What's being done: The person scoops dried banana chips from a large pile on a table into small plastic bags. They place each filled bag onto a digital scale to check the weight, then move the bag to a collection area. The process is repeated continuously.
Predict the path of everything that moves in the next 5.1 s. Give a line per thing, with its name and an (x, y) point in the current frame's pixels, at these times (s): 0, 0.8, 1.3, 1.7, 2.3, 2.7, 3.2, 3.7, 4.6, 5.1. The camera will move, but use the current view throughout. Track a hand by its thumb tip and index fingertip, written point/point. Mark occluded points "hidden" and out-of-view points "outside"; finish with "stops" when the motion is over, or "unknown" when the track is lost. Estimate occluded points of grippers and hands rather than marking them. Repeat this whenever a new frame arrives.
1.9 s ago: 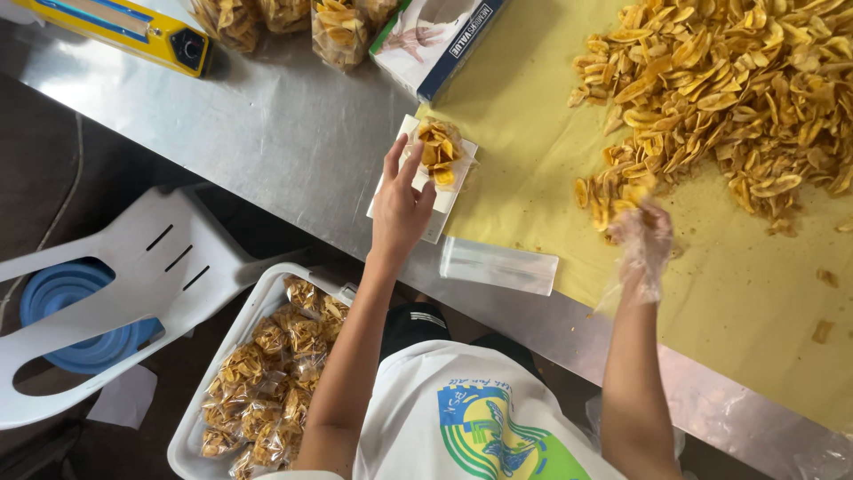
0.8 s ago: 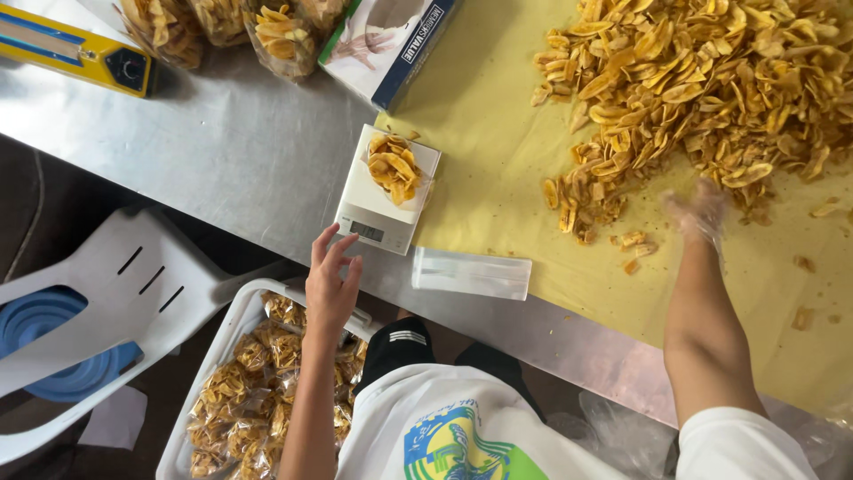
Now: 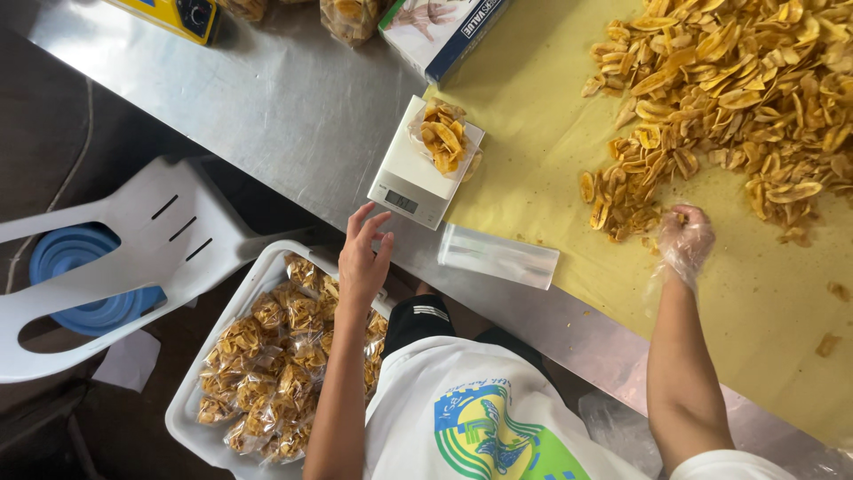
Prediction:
clear plastic bag of banana chips: (443, 139) (345, 108) outside outside hidden hidden hidden hidden hidden hidden
small clear plastic bag: hidden hidden hidden hidden hidden hidden hidden hidden (537, 274) (580, 287)
left hand: (390, 237)/(388, 215) (308, 67)/(331, 31) outside outside (535, 298)/(540, 287) (532, 293)/(539, 284) (534, 289)/(534, 285) (550, 285)/(554, 283) (548, 292)/(558, 294) (576, 302)/(571, 293)
right hand: (671, 214)/(674, 208) (569, 231)/(575, 212) (586, 266)/(598, 254) (597, 294)/(606, 282) (606, 347)/(618, 335) (593, 352)/(604, 341) (587, 359)/(598, 349) (583, 362)/(595, 352) (581, 371)/(591, 362) (627, 296)/(616, 293)

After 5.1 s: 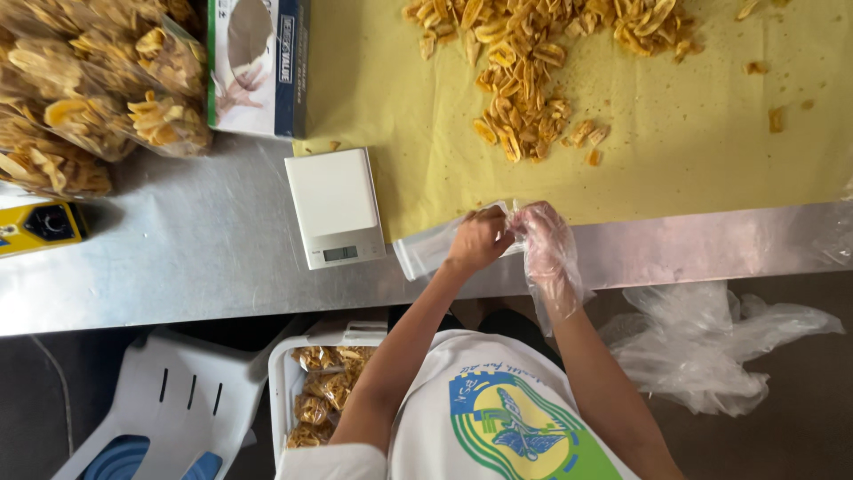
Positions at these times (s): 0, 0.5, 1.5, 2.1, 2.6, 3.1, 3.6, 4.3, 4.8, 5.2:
small clear plastic bag: (498, 224) (490, 154) (631, 141) (591, 126) (631, 12) outside outside (633, 32) (617, 34) (609, 50)
handful of banana chips: hidden hidden hidden hidden hidden hidden outside (674, 3) hidden hidden
left hand: (510, 236)/(502, 231) (551, 208)/(542, 205) (634, 190)/(650, 177) (656, 136)/(658, 132) (611, 61)/(618, 17) (620, 41)/outside (621, 42)/outside (628, 61)/outside (596, 77)/(606, 17) (590, 89)/(593, 32)
right hand: (530, 206)/(523, 210) (518, 210)/(518, 189) (625, 118)/(617, 122) (626, 124)/(606, 113) outside outside outside outside (737, 84)/(691, 92) outside

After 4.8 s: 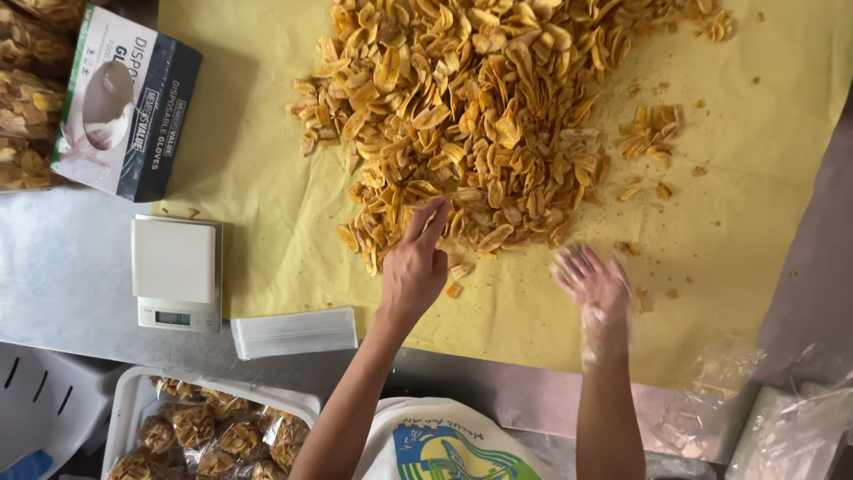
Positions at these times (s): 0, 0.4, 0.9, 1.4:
small clear plastic bag: (453, 221) (447, 231) (455, 242) (383, 292)
handful of banana chips: hidden (522, 184) (515, 219) hidden
left hand: (429, 253)/(444, 205) (426, 261)/(433, 213) (449, 262)/(444, 212) (365, 308)/(368, 253)
right hand: (613, 261)/(580, 250) (557, 164)/(543, 165) (571, 234)/(551, 205) (566, 230)/(570, 213)

